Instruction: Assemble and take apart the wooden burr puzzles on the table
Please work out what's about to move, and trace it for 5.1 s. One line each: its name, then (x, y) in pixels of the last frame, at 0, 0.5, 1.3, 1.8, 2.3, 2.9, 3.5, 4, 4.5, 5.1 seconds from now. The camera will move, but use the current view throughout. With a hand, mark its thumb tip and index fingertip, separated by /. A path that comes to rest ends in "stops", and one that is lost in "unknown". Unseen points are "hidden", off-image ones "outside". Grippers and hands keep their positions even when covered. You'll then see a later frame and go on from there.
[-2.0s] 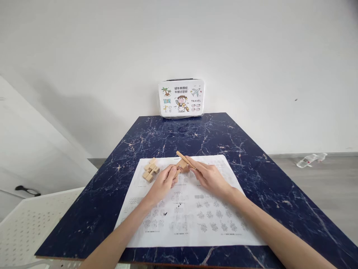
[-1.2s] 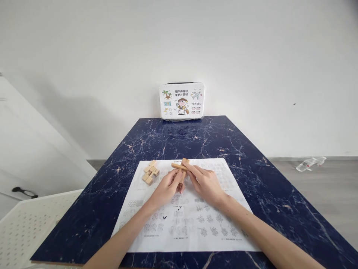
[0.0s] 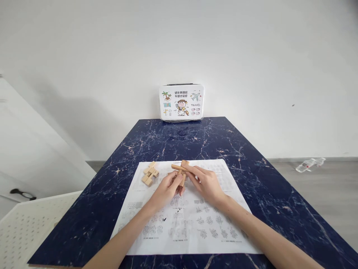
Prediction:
darker wooden cross burr puzzle: (182, 170) (173, 162) (171, 160) (173, 162) (171, 163) (173, 164) (174, 167) (176, 170) (180, 167) (184, 167)
darker notched wooden puzzle piece: hidden (183, 172) (183, 172) (196, 165) (192, 165) (182, 166) (181, 167) (179, 170) (182, 167) (183, 166)
left hand: (184, 174)/(182, 185) (175, 166)/(175, 175) (172, 164)/(174, 173) (173, 165)/(175, 175) (171, 165)/(171, 176) (171, 168)/(170, 179) (172, 171)/(168, 183) (177, 172)/(170, 182) (179, 170)/(174, 181) (181, 171)/(179, 181)
right hand: (188, 173)/(181, 166) (188, 175)/(184, 164) (190, 170)/(189, 172) (199, 158)/(195, 158) (194, 163)/(190, 161) (186, 174)/(185, 166) (186, 175)/(185, 167) (184, 177)/(184, 171) (187, 175)/(188, 175) (188, 172)/(188, 171)

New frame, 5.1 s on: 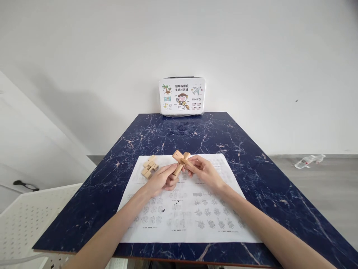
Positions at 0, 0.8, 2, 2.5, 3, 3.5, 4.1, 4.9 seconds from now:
darker wooden cross burr puzzle: (182, 161) (183, 159) (218, 151) stops
pale wooden burr puzzle: (150, 167) (150, 167) (150, 167) (153, 165) (153, 164) (162, 170) (180, 170) (177, 173)
left hand: (179, 164)/(177, 174) (175, 159)/(175, 166) (163, 164)/(159, 154) (161, 168)/(155, 157) (160, 166)/(153, 158) (170, 175)/(165, 163) (187, 182)/(181, 162) (176, 184)/(171, 174)
right hand: (186, 165)/(186, 164) (186, 164)/(187, 167) (182, 170)/(184, 174) (181, 171)/(183, 176) (181, 172)/(183, 177) (182, 171)/(183, 176) (190, 161)/(191, 165) (186, 174)/(183, 169)

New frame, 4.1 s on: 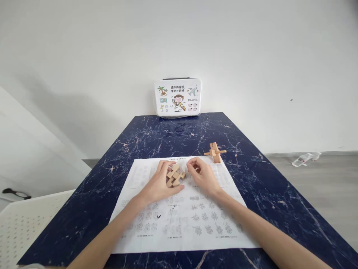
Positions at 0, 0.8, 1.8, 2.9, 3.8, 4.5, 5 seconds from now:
pale wooden burr puzzle: (175, 176) (172, 178) (171, 168) (170, 172) (172, 170) (172, 178) (172, 165)
left hand: (184, 186)/(177, 165) (172, 189)/(167, 179) (167, 166)/(173, 163) (176, 182)/(175, 163) (177, 178)/(173, 162) (179, 184)/(170, 181) (168, 164)/(169, 171)
right hand: (186, 165)/(187, 169) (182, 178)/(179, 173) (183, 170)/(180, 165) (179, 173)/(179, 174) (185, 164)/(186, 174) (191, 157)/(192, 169) (184, 164)/(184, 169)

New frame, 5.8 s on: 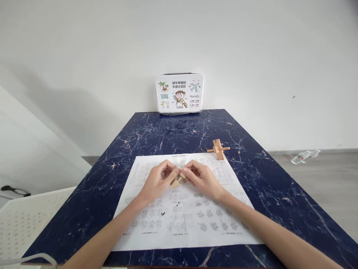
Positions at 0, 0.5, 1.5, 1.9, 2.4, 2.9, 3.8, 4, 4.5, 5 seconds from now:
pale wooden burr puzzle: (178, 178) (179, 179) (180, 177) (180, 175) (163, 158) (169, 162) (175, 166) (177, 166) (178, 167) (167, 161)
pale notched wooden puzzle piece: hidden hidden hidden hidden (172, 170) (179, 172) (184, 167) stops
left hand: (180, 169)/(177, 175) (182, 171)/(179, 176) (185, 181)/(185, 175) (184, 177)/(181, 168) (165, 155)/(166, 157) (172, 159)/(172, 160) (174, 161)/(174, 158) (176, 164)/(176, 158) (176, 164)/(175, 161) (164, 156)/(167, 155)
right hand: (182, 169)/(184, 175) (183, 169)/(185, 176) (184, 165)/(190, 171) (187, 164)/(187, 168) (184, 168)/(185, 171) (178, 181)/(180, 171) (184, 170)/(181, 165) (185, 171)/(184, 167) (186, 172)/(182, 166) (187, 165)/(187, 167)

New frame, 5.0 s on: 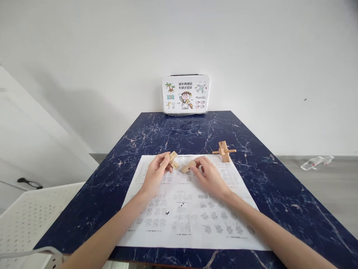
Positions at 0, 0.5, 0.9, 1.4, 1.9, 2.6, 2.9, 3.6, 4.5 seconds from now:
pale wooden burr puzzle: (172, 161) (173, 163) (181, 166) (182, 167) (184, 168) (187, 168) (184, 172) (184, 174) (209, 155)
left hand: (170, 156)/(172, 154) (172, 158)/(173, 156) (177, 160)/(180, 159) (182, 164)/(181, 160) (184, 168)/(186, 160) (187, 173)/(189, 159) (191, 186)/(189, 163) (189, 185)/(189, 164) (184, 176)/(186, 168)
right hand: (193, 165)/(192, 167) (191, 171)/(188, 167) (189, 169)/(186, 170) (189, 164)/(185, 169) (189, 165)/(192, 167) (188, 167)/(189, 165) (186, 170)/(187, 167) (190, 168)/(190, 177) (205, 154)/(205, 160)

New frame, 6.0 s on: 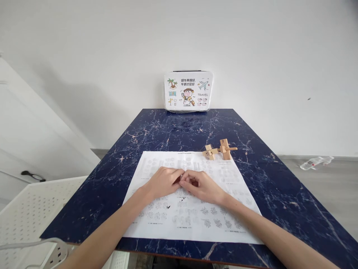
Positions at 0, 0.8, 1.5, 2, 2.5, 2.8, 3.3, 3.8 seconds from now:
darker wooden cross burr puzzle: (225, 149) (225, 149) (225, 149) (225, 149) (223, 147) (226, 145) (207, 156) (189, 173)
left hand: (180, 179)/(179, 183) (179, 179)/(178, 184) (179, 179)/(179, 183) (183, 176)/(184, 180) (182, 176)/(183, 180) (181, 176)/(183, 179) (182, 172)/(183, 172) (187, 177)/(186, 173)
right hand: (181, 183)/(184, 188) (181, 184)/(183, 188) (181, 183)/(183, 188) (220, 146)/(217, 146) (224, 141)/(223, 144) (229, 138)/(225, 144) (210, 152)/(207, 153) (192, 166)/(189, 167)

